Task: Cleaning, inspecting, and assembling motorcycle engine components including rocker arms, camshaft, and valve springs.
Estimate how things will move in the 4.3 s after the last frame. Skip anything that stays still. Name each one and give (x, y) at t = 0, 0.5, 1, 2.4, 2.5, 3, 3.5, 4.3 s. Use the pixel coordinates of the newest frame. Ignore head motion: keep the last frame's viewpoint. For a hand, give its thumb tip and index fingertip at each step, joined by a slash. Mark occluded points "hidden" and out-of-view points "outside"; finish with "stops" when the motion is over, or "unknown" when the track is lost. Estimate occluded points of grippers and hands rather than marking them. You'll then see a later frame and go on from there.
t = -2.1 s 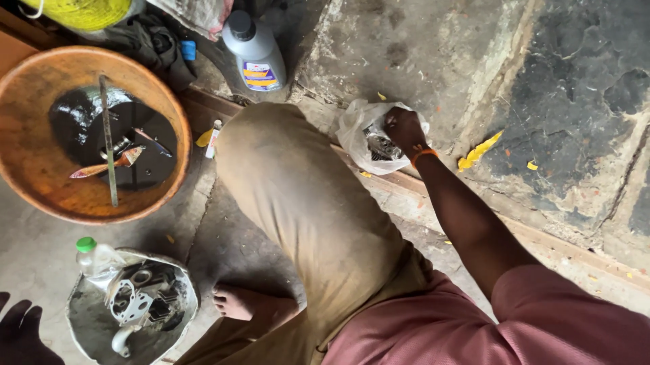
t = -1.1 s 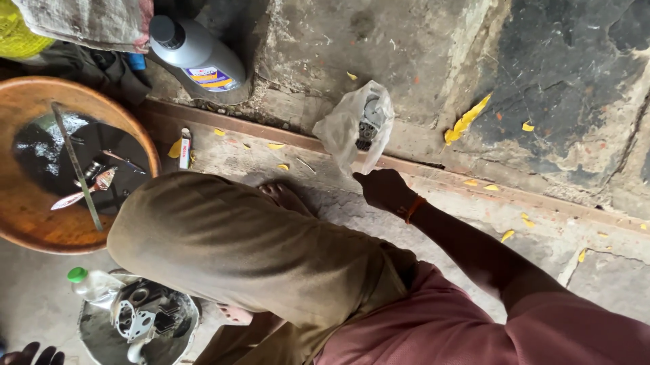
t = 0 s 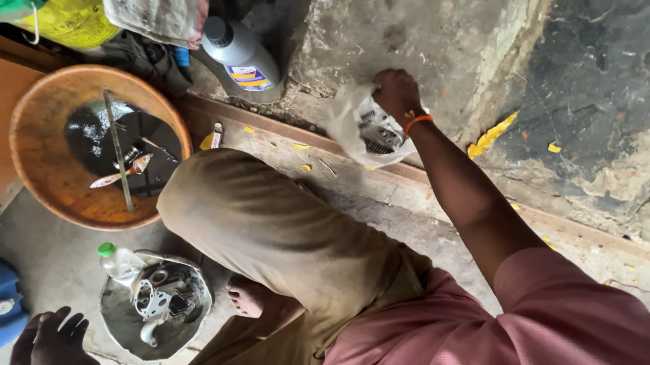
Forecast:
translucent white plastic bag of parts: (371, 128) (355, 93) (365, 99) (368, 104) (368, 102) (374, 103) (361, 92) (359, 104)
left hand: (57, 321)/(58, 319) (37, 328)/(42, 327) (43, 324)/(50, 324) (53, 325)/(56, 323) (57, 323)/(59, 321) (74, 322)/(62, 318) (77, 319)/(66, 314) (77, 314)/(68, 307)
right hand: (378, 93)/(377, 78) (364, 99)/(368, 95) (354, 138)/(350, 132) (365, 105)/(368, 99) (368, 105)/(370, 98) (387, 112)/(390, 107) (351, 96)/(355, 102) (371, 121)/(373, 130)

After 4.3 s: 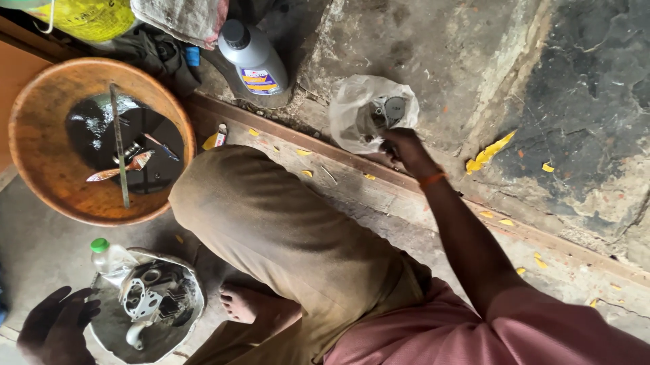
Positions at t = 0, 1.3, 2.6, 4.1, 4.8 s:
dark coiled valve spring: hidden (139, 251) (122, 257) (132, 267) (132, 262)
dark coiled valve spring: hidden (150, 217) (107, 215) hidden (124, 215)
left hand: (81, 302)/(72, 295) (110, 260)/(121, 243) (123, 244)/(122, 230) (96, 258)/(100, 234) (99, 259)/(104, 238)
right hand: (383, 131)/(384, 139) (102, 219)/(105, 233) (100, 233)/(82, 216) (100, 229)/(104, 228) (102, 238)/(102, 234)

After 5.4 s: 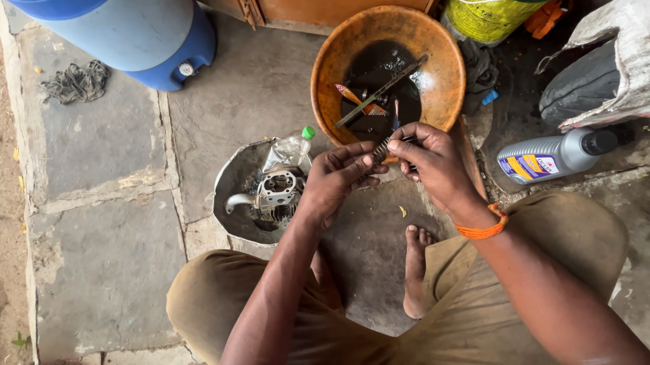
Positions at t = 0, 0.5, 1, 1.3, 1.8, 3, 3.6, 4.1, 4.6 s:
dark coiled valve spring: (362, 179) (366, 179) (362, 169) (361, 151) (374, 144) hidden (364, 120) stops
dark coiled valve spring: (411, 148) (412, 150) (413, 153) (388, 142) (387, 140) (381, 131) stops
thin metal engine valve: hidden hidden (416, 175) (401, 175) (406, 177) hidden (396, 138) (398, 145) (399, 151)
left hand: (369, 158)/(372, 145) (370, 161)/(374, 147) (359, 155)/(370, 142) (368, 162)/(360, 136) (379, 157)/(357, 128) (322, 121)/(318, 119) (327, 124)/(320, 116) (334, 128)/(330, 116) (221, 103)/(225, 102)
right hand: (395, 144)/(394, 143) (387, 157)/(383, 158) (402, 138)/(392, 137) (394, 160)/(382, 132) (391, 148)/(381, 133) (381, 147)/(395, 125) (402, 130)/(408, 121) (396, 113)/(398, 111) (403, 147)/(402, 144)

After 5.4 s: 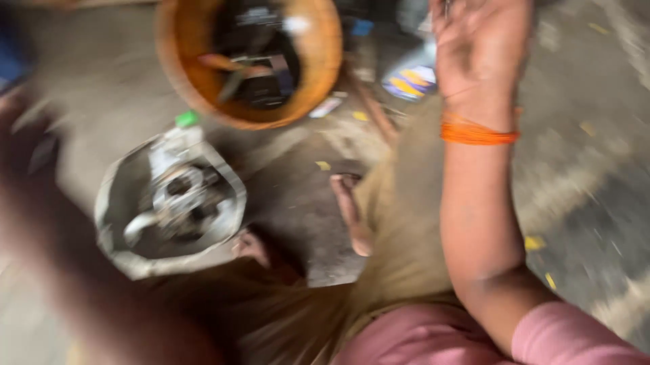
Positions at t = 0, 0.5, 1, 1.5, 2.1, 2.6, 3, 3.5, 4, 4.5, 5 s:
thin metal engine valve: hidden hidden hidden hidden (127, 153) (149, 155) (155, 159) (159, 165) (153, 169) (146, 175) (148, 174)
right hand: outside (538, 135)/(543, 130) (422, 179)/(424, 174) (443, 162)/(444, 163) (460, 158)/(453, 160) (443, 162)/(445, 160) (438, 166)/(444, 166) (440, 167)/(442, 163) (478, 170)/(475, 169) (476, 165)/(465, 163) (454, 168)/(457, 162)

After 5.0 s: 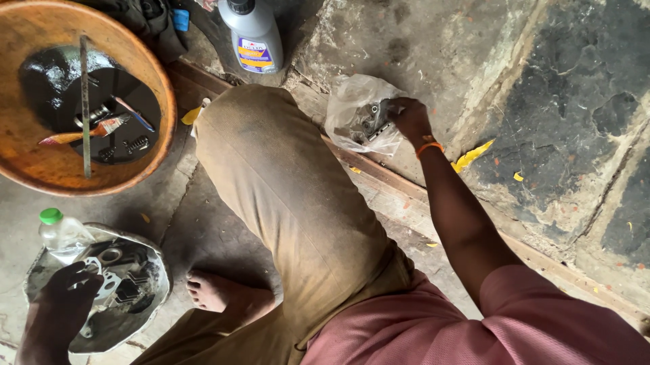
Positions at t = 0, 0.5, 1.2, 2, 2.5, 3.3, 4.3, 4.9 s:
translucent white plastic bag of parts: (365, 114) (376, 116) (380, 114) (390, 116) (379, 108) (379, 108) (354, 66) (365, 84)
thin metal engine valve: (77, 285) (79, 282) (85, 274) (86, 274) (83, 275) (81, 274) (82, 278) hidden
left hand: (99, 278)/(85, 266) (99, 277)/(85, 264) (105, 268)/(93, 256) (104, 270)/(90, 258) (102, 269)/(90, 256) (101, 268)/(87, 256) (100, 271)/(86, 259) (95, 280)/(85, 269)
right hand: (389, 110)/(390, 101) (388, 121)/(412, 102) (387, 107)/(401, 100) (386, 114)/(393, 109) (389, 134)/(387, 133) (396, 117)/(396, 113) (378, 105)/(387, 115) (401, 119)/(396, 105)

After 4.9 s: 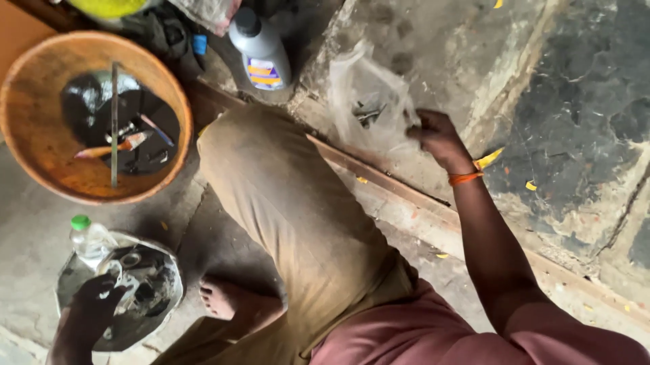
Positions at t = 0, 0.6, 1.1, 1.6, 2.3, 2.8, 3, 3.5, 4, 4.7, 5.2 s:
translucent white plastic bag of parts: (372, 101) (380, 121) stops
small round valve stem seal: hidden hidden hidden (41, 275) (59, 271) (55, 273) (57, 277) (66, 270) (59, 274) (49, 280) (58, 277)
small round valve stem seal: hidden hidden hidden hidden (64, 260) (72, 255) (67, 259) (64, 270) (48, 276) hidden hidden
left hand: (123, 291)/(114, 280) (128, 285)/(113, 275) (57, 264)/(43, 252) (51, 290)/(13, 278) (51, 282)/(56, 258) (49, 289)/(50, 264) (50, 288)/(56, 261) (63, 275)/(65, 273) (67, 283)/(51, 273) (53, 290)/(43, 279) (60, 281)/(55, 272)
right hand: (410, 133)/(405, 119) (425, 101)/(445, 99) outside (47, 252)/(31, 258) (72, 252)/(66, 250) (71, 241)/(66, 246) (71, 249)/(56, 248) (67, 266)/(61, 260) (60, 273)/(51, 268) (47, 270)/(36, 269) (62, 273)/(48, 270)

